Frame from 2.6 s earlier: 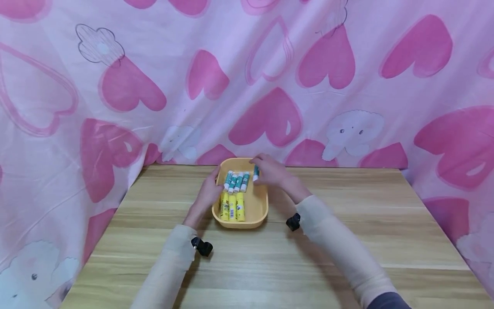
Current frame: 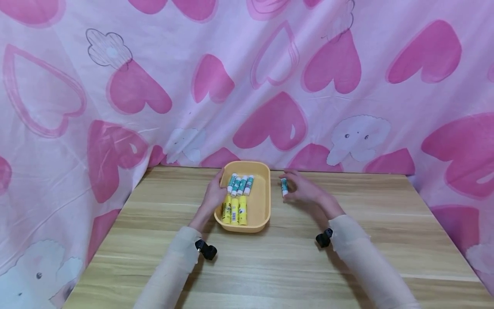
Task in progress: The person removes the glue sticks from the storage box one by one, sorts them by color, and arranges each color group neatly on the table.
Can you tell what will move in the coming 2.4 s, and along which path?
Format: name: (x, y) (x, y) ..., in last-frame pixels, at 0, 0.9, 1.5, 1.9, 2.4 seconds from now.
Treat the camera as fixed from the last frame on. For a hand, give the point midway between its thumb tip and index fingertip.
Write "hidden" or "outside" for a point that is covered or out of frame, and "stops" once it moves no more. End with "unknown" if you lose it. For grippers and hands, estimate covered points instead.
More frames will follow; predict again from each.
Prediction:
right hand: (282, 188) (271, 175) (254, 176) (247, 177) (244, 183)

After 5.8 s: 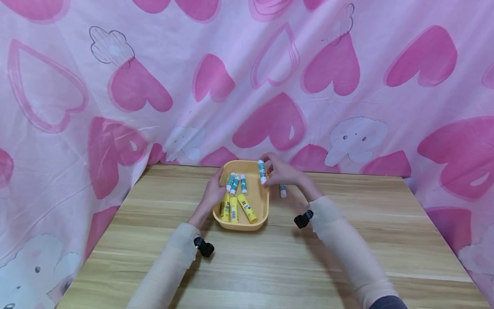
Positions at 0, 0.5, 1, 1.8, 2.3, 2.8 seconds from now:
green and white glue stick: (262, 172) (280, 175) (295, 182) (299, 187) stops
right hand: (262, 173) (281, 177) (296, 184) (300, 190) (299, 184) (287, 179)

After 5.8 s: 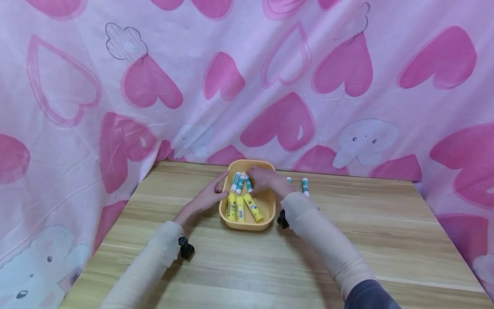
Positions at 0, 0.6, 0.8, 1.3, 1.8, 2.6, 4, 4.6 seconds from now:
green and white glue stick: (249, 184) (250, 185) (250, 183) (255, 178) (267, 177) (294, 179) (320, 188) (320, 188)
right hand: (247, 185) (248, 185) (248, 184) (254, 179) (266, 177) (294, 179) (321, 189) (321, 189)

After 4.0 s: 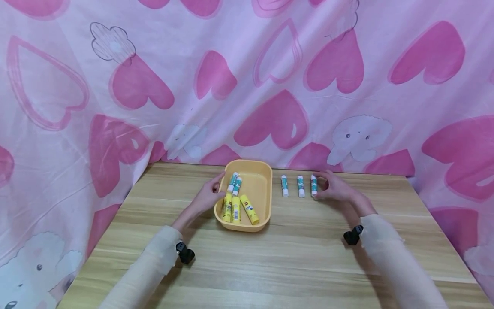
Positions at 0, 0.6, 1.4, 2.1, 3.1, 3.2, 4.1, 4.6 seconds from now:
right hand: (316, 186) (316, 187) (307, 175) (274, 170) (241, 176) (240, 178) (234, 192) (234, 192)

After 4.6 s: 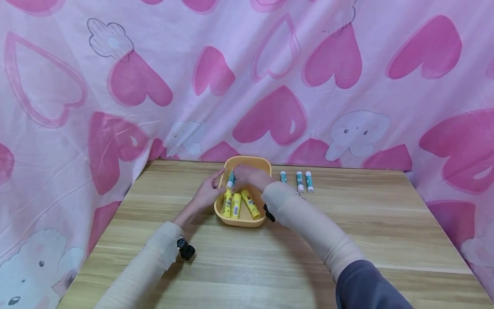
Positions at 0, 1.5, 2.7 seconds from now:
green and white glue stick: (235, 180) (244, 169) (301, 164)
right hand: (233, 188) (241, 170) (301, 164)

